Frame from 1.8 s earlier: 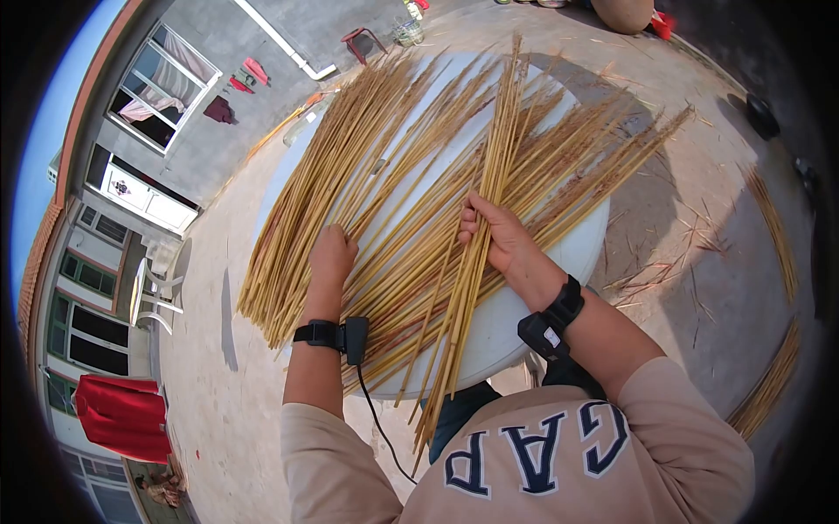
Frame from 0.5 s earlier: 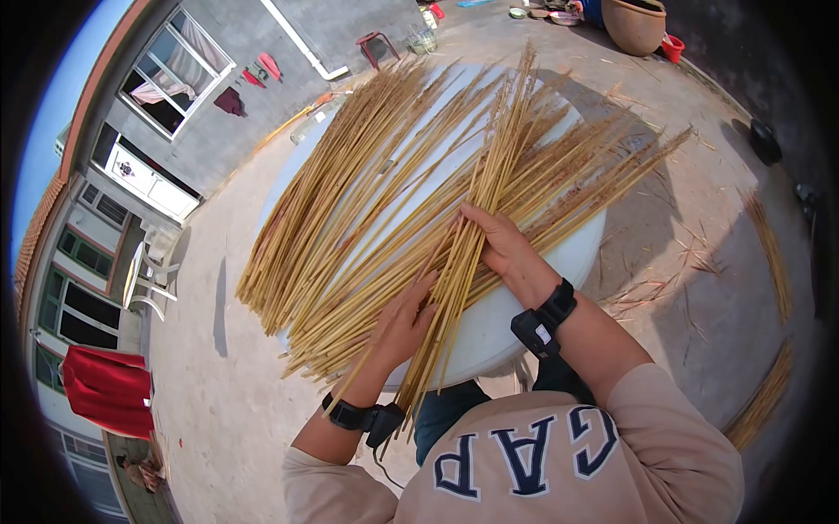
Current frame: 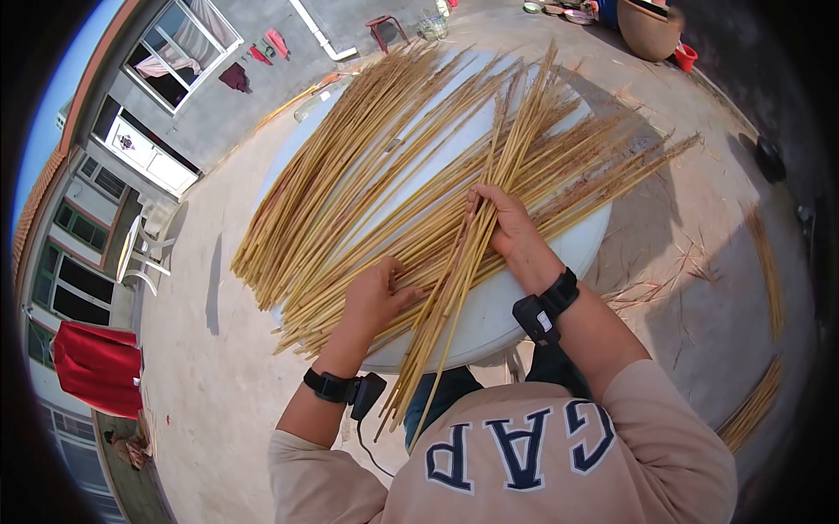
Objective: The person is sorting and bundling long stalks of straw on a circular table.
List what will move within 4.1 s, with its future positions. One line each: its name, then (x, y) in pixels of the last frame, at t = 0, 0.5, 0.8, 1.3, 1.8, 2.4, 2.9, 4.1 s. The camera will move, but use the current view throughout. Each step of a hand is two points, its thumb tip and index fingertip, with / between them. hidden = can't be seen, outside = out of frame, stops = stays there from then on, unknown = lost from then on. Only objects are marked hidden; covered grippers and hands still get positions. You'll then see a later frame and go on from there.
single straw stalk: hidden hidden hidden hidden (453, 212) (391, 199) (376, 195) hidden
left hand: (409, 284)/(402, 271) (440, 294)/(429, 287) (413, 275)/(406, 276) (431, 269)/(427, 264) (444, 250)/(434, 248) (384, 232)/(375, 238) (367, 232)/(362, 238) (328, 255)/(322, 254)

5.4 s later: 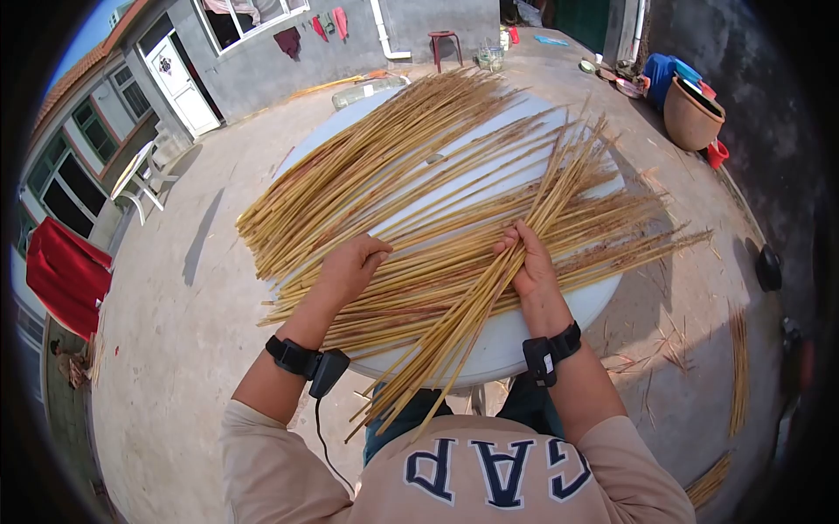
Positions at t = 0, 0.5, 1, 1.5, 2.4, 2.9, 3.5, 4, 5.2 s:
left hand: (395, 267)/(397, 260) (354, 247)/(352, 225) (351, 241)/(350, 233) (350, 238)/(346, 235) (351, 232)/(348, 231) (374, 248)/(367, 234) (353, 218)/(345, 207) (363, 230)/(357, 230) (403, 346)/(423, 316)

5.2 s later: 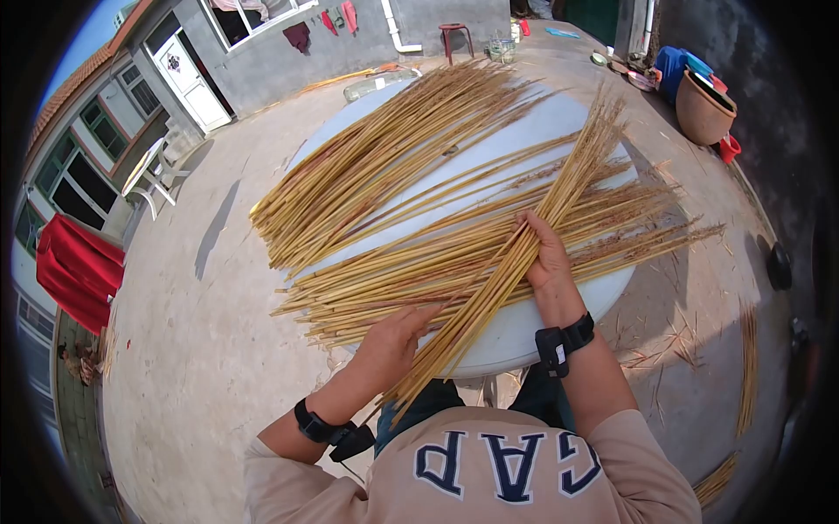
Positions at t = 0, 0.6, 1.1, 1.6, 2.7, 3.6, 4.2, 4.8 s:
single straw stalk: hidden hidden hidden (420, 210) (462, 207) hidden hidden hidden
left hand: (416, 335)/(437, 304) (374, 235)/(379, 226) (377, 223)/(374, 223) (386, 231)/(376, 221) (414, 255)/(426, 231) (382, 241)/(383, 224) (392, 238)/(396, 233) (400, 221)/(404, 217)

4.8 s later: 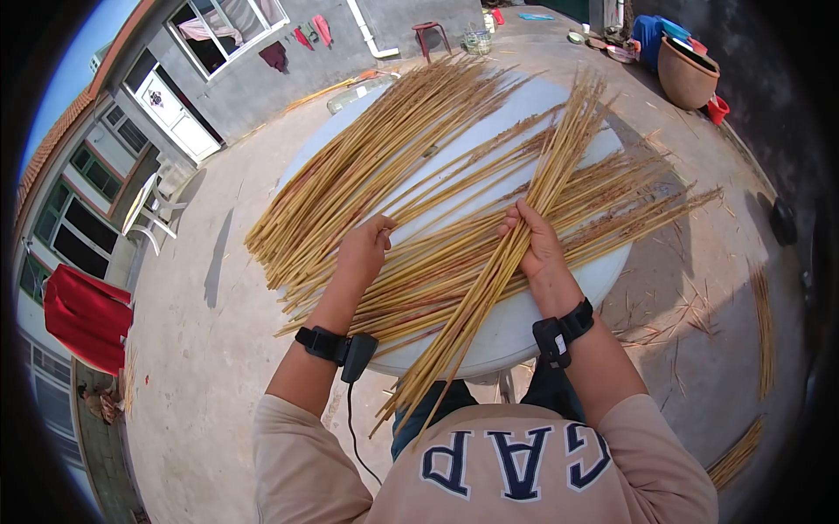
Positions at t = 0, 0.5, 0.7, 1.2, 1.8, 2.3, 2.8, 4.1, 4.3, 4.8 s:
single straw stalk: (413, 200) (463, 245) (466, 244) hidden hidden hidden hidden hidden hidden hidden
single straw stalk: hidden hidden hidden hidden (391, 220) (473, 246) hidden hidden hidden hidden
left hand: (384, 230)/(388, 226) (422, 289)/(438, 267) (424, 293)/(437, 269) (430, 302)/(443, 281) (357, 249)/(353, 245) (427, 299)/(427, 290) (411, 281)/(416, 260) (364, 226)/(363, 222) (360, 226)/(360, 216) (349, 245)/(349, 234)

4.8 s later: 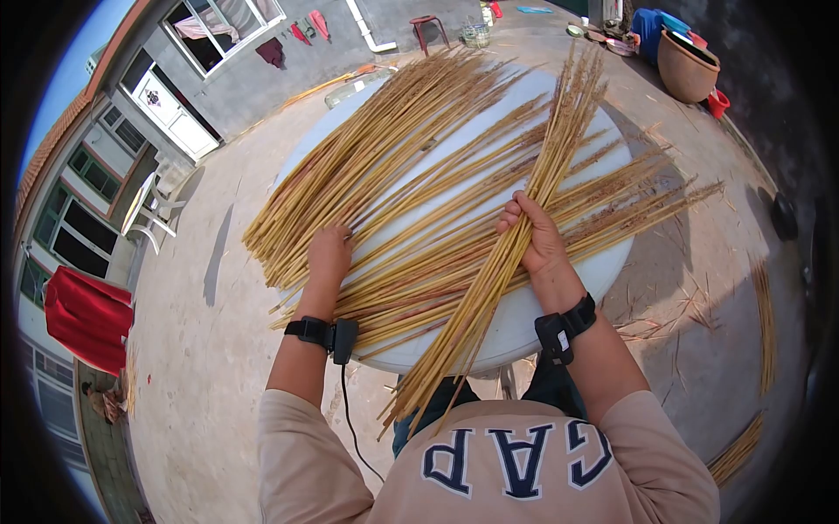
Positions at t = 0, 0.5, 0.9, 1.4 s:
left hand: (348, 241)/(348, 230) (333, 229)/(332, 226) (345, 228)/(344, 215) (368, 271)/(370, 260)

